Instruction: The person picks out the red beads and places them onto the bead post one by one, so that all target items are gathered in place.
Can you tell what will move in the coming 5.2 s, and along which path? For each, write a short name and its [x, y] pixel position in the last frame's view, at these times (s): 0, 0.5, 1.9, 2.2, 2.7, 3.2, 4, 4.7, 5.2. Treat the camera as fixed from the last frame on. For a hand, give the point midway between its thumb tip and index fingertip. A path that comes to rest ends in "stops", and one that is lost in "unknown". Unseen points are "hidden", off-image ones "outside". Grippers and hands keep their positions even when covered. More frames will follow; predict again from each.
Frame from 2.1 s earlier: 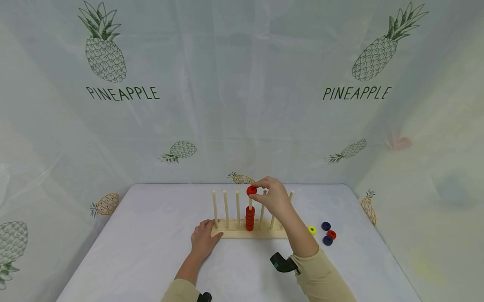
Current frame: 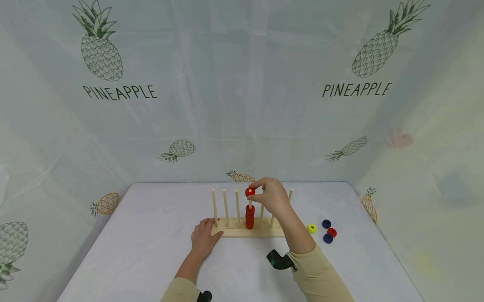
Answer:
red bead: [250, 192] [250, 194] [250, 205] stops
right hand: [249, 195] [249, 196] [286, 194] [296, 197] [311, 202] [322, 209] [333, 222] [339, 231] [339, 235]

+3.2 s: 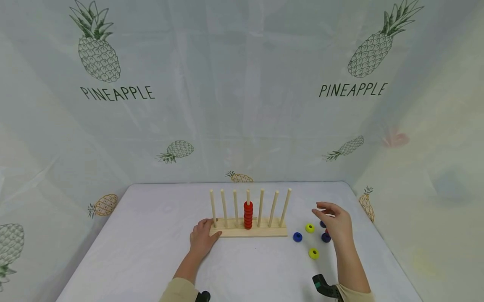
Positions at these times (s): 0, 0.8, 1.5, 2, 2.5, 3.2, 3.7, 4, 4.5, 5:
red bead: [329, 232] [329, 232] [329, 232] [329, 231] [330, 230] [329, 230] [329, 228] [328, 226] [322, 224] [306, 225]
right hand: [319, 208] [330, 222] [336, 230] [337, 234] [337, 234] [336, 234] [337, 231] [335, 229] [329, 226] [312, 227]

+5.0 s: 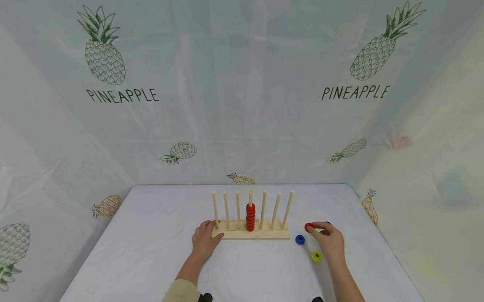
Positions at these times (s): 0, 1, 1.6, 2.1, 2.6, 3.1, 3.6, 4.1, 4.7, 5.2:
red bead: [309, 226] [289, 216] [277, 209] [270, 200] [262, 195] [256, 194] [253, 192] stops
right hand: [314, 229] [294, 219] [280, 212] [272, 203] [263, 198] [257, 197] [253, 196] stops

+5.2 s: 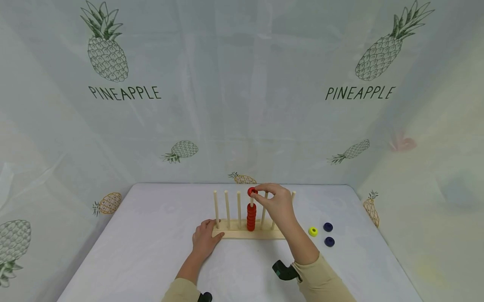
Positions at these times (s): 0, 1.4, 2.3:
red bead: [253, 192] [252, 202] [252, 202]

